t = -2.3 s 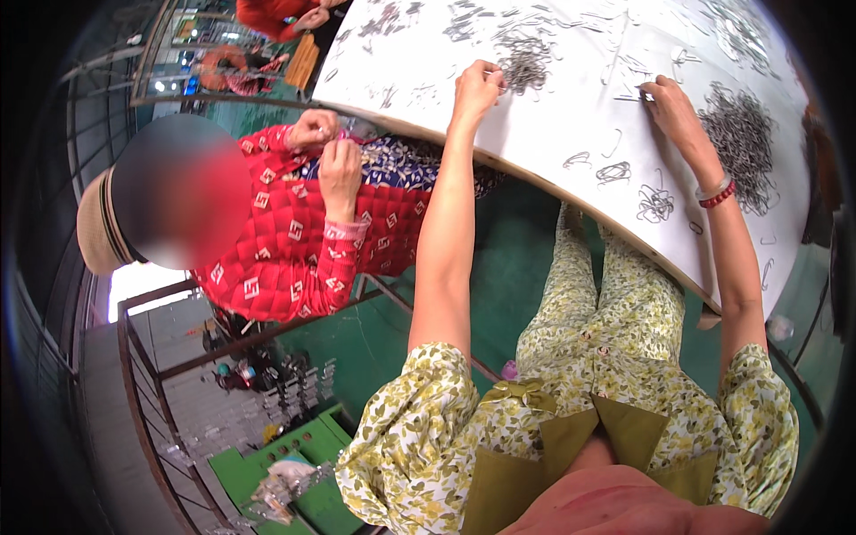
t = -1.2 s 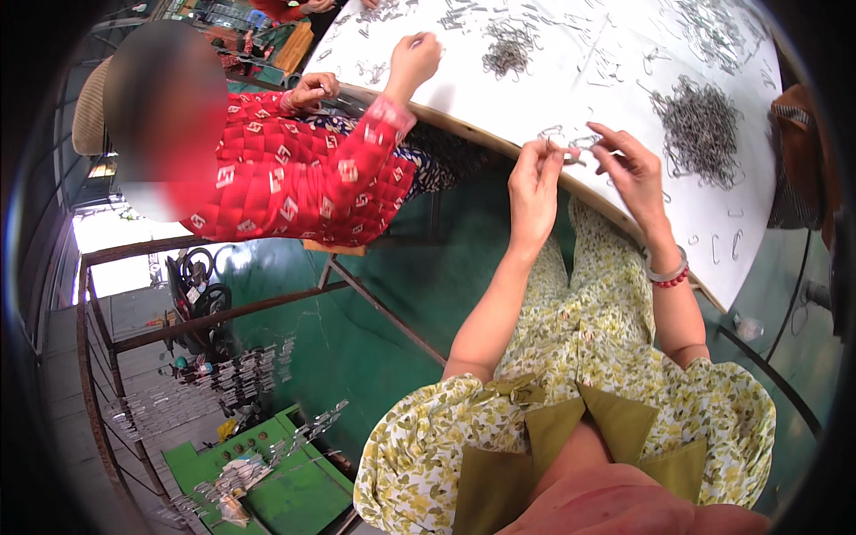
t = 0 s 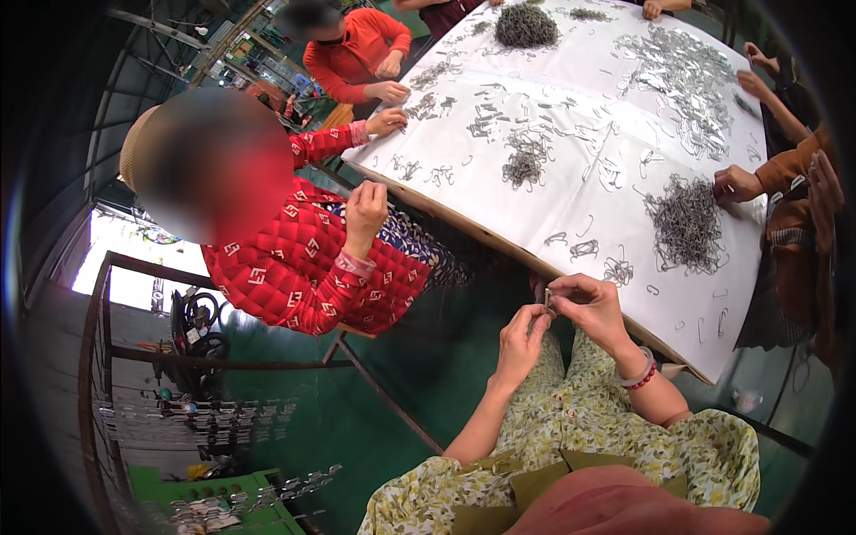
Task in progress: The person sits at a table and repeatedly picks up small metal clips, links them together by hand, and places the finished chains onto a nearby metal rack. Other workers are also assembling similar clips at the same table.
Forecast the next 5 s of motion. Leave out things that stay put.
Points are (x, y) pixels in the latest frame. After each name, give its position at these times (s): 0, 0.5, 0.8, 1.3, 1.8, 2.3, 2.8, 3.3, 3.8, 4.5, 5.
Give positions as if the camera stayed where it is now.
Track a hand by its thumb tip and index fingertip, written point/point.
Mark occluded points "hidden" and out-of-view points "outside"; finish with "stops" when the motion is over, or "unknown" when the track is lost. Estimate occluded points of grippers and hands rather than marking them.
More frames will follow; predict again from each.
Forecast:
chain of linked metal clips: (548, 308) (549, 320) (548, 330) (550, 322) (555, 318) (547, 317) (550, 313) (560, 299) (555, 313) (553, 327) (553, 333)
small wire hook: hidden hidden (510, 169) (520, 229) (551, 313) hidden hidden hidden hidden hidden hidden
flat silver metal clip: hidden hidden hidden hidden hidden hidden (615, 159) (560, 288) hidden hidden hidden
left hand: (546, 316)/(545, 311) (512, 234)/(513, 235) (531, 180)/(526, 183) (518, 236)/(517, 236) (551, 322)/(551, 318) (538, 312)/(538, 307) (542, 309)/(544, 307) (557, 308)/(554, 305) (518, 294)/(527, 286) (536, 188)/(533, 183) (500, 183)/(499, 183)
right hand: (557, 298)/(553, 288) (553, 319)/(549, 310) (551, 332)/(547, 325) (558, 324)/(553, 314) (564, 322)/(558, 309) (561, 310)/(552, 296) (621, 166)/(619, 167) (569, 293)/(559, 266) (563, 314)/(556, 302) (561, 327)/(552, 320) (563, 326)/(555, 319)

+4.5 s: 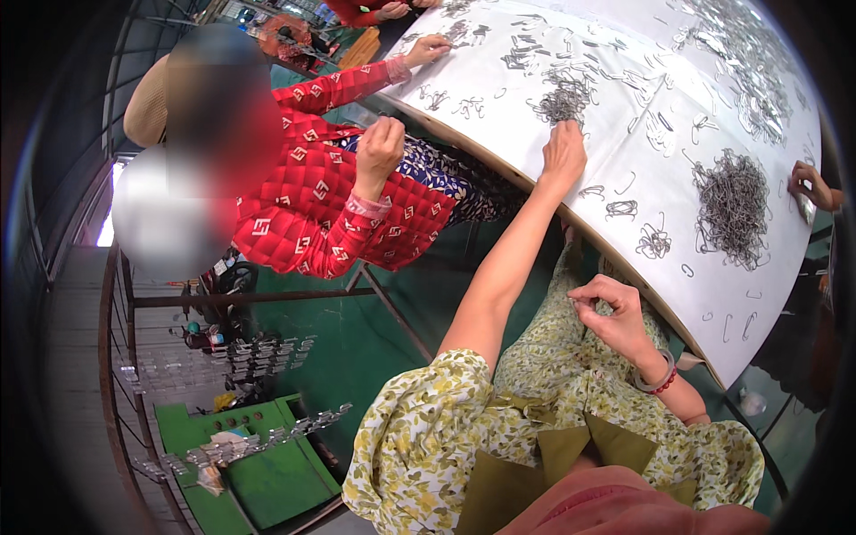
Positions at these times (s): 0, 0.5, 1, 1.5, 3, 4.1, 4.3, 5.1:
chain of linked metal clips: (574, 304) (572, 310) (568, 301) (582, 295) (577, 266) (572, 274) stops
small wire hook: hidden (529, 117) (550, 188) (578, 279) hidden hidden hidden hidden
left hand: (574, 138)/(573, 131) (535, 127)/(534, 126) (542, 173)/(545, 172) (574, 287)/(574, 278) (567, 274)/(566, 271) (561, 141)/(559, 137) (557, 141)/(555, 140) (569, 256)/(567, 254)
right hand: (583, 305)/(574, 295) (585, 305)/(576, 296) (580, 292)/(576, 281) (588, 290)/(586, 275) (585, 265)/(569, 240) (578, 276)/(573, 261) (574, 274)/(569, 257) (587, 265)/(582, 244)

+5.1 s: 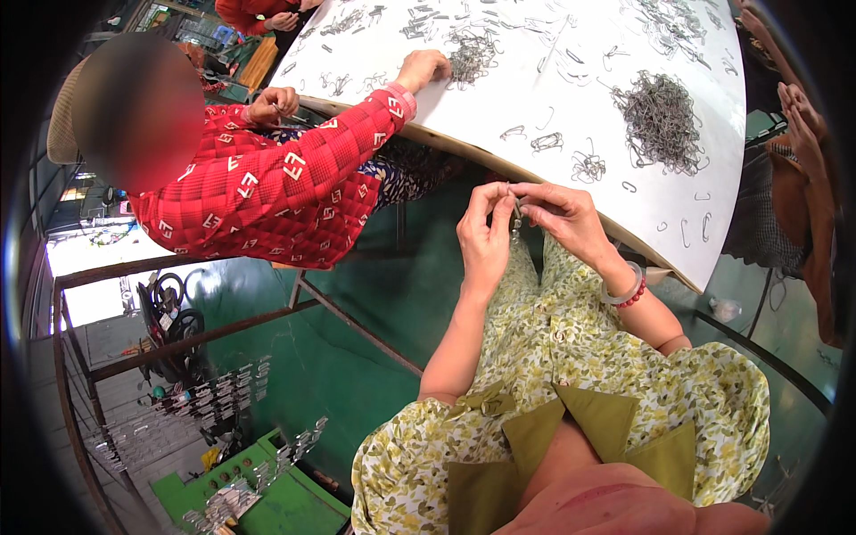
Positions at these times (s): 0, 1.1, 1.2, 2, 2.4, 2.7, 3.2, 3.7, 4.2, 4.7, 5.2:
chain of linked metal clips: (516, 218) (512, 177) (513, 177) (510, 201) (508, 210) (513, 213) (510, 214) (510, 184) (503, 192) (500, 196) (515, 189)
small wire hook: hidden hidden hidden hidden hidden (456, 86) (486, 116) (505, 179) (497, 178) (494, 185) hidden
flat silver metal clip: hidden hidden hidden hidden hidden hidden hidden hidden hidden (558, 71) (511, 169)
left hand: (510, 197)/(507, 196) (509, 187)/(503, 185) (509, 187)/(503, 185) (459, 93)/(458, 95) (438, 84)/(437, 85) (458, 94)/(459, 97) (486, 121)/(486, 123) (507, 193)/(506, 184) (500, 195)/(495, 183) (496, 202)/(496, 192) (514, 203)/(511, 197)
right hand: (530, 204)/(520, 185) (520, 171)/(507, 154) (520, 171)/(507, 154) (519, 204)/(506, 189) (521, 205)/(506, 192) (522, 208)/(510, 197) (525, 206)/(514, 194) (518, 193)/(511, 175) (594, 95)/(584, 89) (573, 101)/(559, 73) (523, 172)/(504, 146)

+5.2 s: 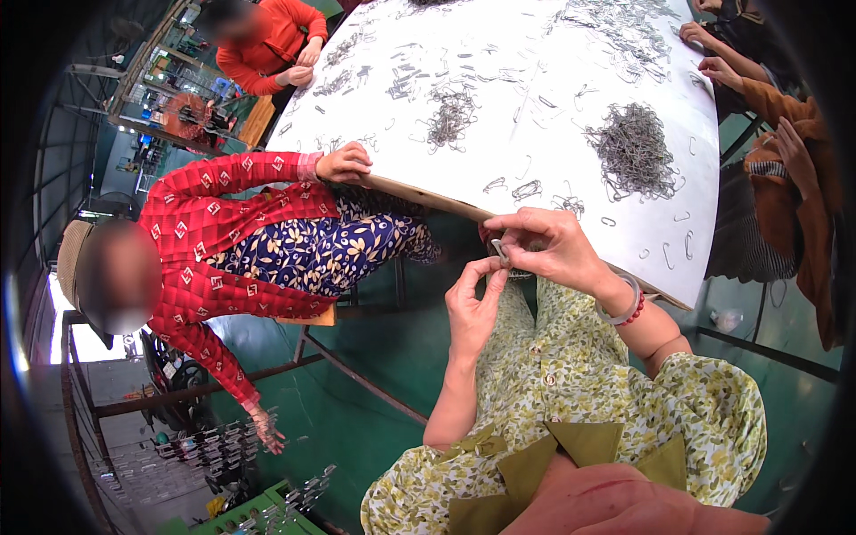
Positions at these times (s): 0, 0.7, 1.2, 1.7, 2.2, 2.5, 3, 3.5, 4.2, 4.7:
chain of linked metal clips: (504, 262) (486, 276) (492, 285) (481, 299) (495, 330) (469, 350) (429, 328) (488, 330) (480, 340) (470, 345)
small wire hook: hidden hidden (422, 130) (477, 285) (454, 298) (440, 328) (424, 324) hidden hidden hidden
flat silver metal clip: hidden hidden hidden hidden hidden hidden (518, 86) (482, 325) (474, 337) hidden
left hand: (504, 271)/(500, 264) (433, 153)/(430, 151) (426, 137)/(423, 137) (475, 293)/(469, 288) (472, 306)/(466, 306) (457, 339)/(451, 339) (438, 336)/(434, 333) (491, 338)/(483, 337) (482, 344)/(476, 346) (425, 279)/(426, 274)
right hand: (511, 248)/(490, 227) (500, 279)/(485, 271) (501, 277)/(486, 265) (494, 278)/(483, 265) (501, 259)/(485, 235) (518, 103)/(512, 95) (538, 114)/(520, 91) (489, 326)/(472, 311) (485, 339)/(475, 329) (479, 346)/(468, 337)

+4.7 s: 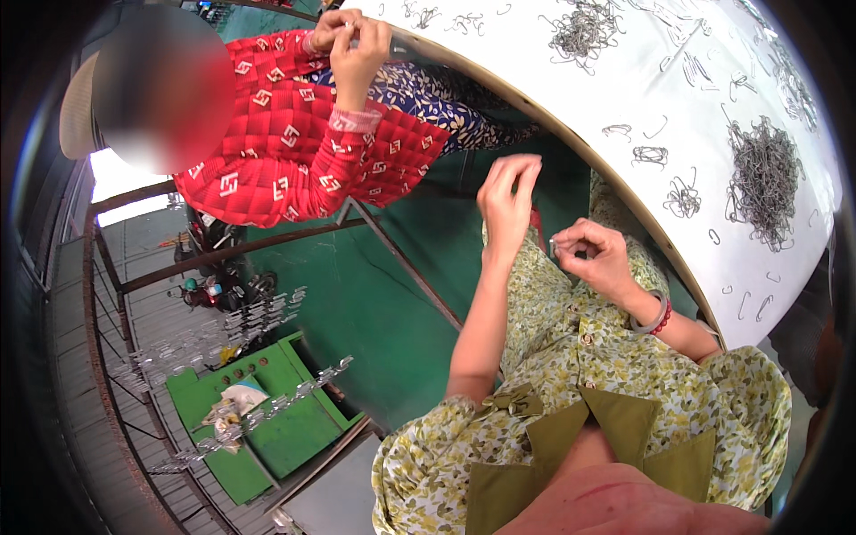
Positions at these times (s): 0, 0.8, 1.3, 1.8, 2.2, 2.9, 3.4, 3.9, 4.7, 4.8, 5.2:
chain of linked metal clips: (552, 250) (550, 238) (548, 227) (568, 234) (567, 244) (596, 234) (579, 230) (555, 218) (546, 257) (545, 263) (540, 271)
small wire hook: hidden (526, 95) (546, 221) hidden hidden hidden hidden hidden hidden hidden hidden
flat silver metal clip: hidden hidden hidden hidden (679, 62) (610, 208) (577, 220) hidden hidden hidden hidden
left hand: (533, 165)/(535, 161) (525, 106)/(526, 107) (549, 235)/(544, 231) (551, 242)/(549, 237) (560, 248)/(557, 246) (592, 240)/(583, 236) (572, 237)/(568, 234) (536, 216)/(532, 206) (589, 72)/(582, 68) (614, 96)/(607, 92) (592, 86)/(596, 81)
right hand: (560, 255)/(554, 240) (561, 243)/(551, 231) (559, 235)/(553, 221) (669, 98)/(663, 87) (683, 66)/(678, 59) (616, 203)/(602, 174) (590, 224)/(578, 205) (565, 224)/(557, 209) (559, 272)/(545, 256) (558, 277)/(544, 263) (554, 279)/(541, 267)

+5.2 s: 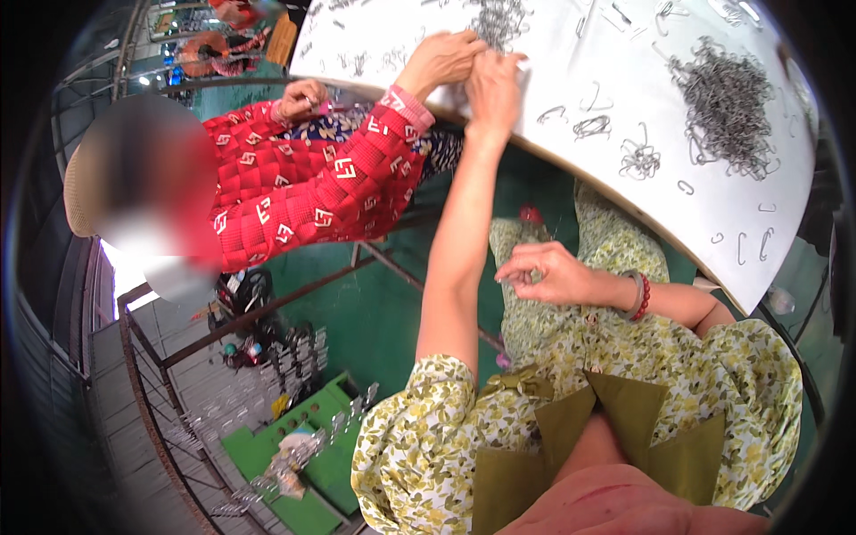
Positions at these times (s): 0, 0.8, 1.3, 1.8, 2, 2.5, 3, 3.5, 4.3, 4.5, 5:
chain of linked metal clips: (502, 281) (491, 258) (490, 249) (492, 247) (492, 241) (506, 213) (500, 183) (483, 174) (527, 205) (525, 221) (519, 212)
small wire hook: hidden hidden hidden hidden (467, 67) (465, 117) hidden hidden hidden hidden hidden
flat silver metal clip: hidden hidden hidden hidden hidden hidden hidden hidden (618, 9) (537, 66) (502, 192)
left hand: (523, 73)/(524, 65) (501, 65)/(489, 67) (489, 70)/(486, 69) (479, 44)/(474, 47) (468, 83)/(470, 81) (467, 132)/(468, 129) (477, 167)/(472, 162) (477, 177)/(474, 170) (481, 191)/(479, 185) (481, 202)/(483, 197) (509, 206)/(507, 204)
right hand: (519, 287)/(502, 277) (508, 262)/(490, 253) (503, 254)/(487, 242) (505, 252)/(488, 241) (507, 241)/(486, 231) (507, 202)/(491, 192) (505, 153)/(492, 137) (501, 177)/(481, 161) (634, 21)/(633, 22) (547, 76)/(531, 61) (514, 192)/(502, 178)

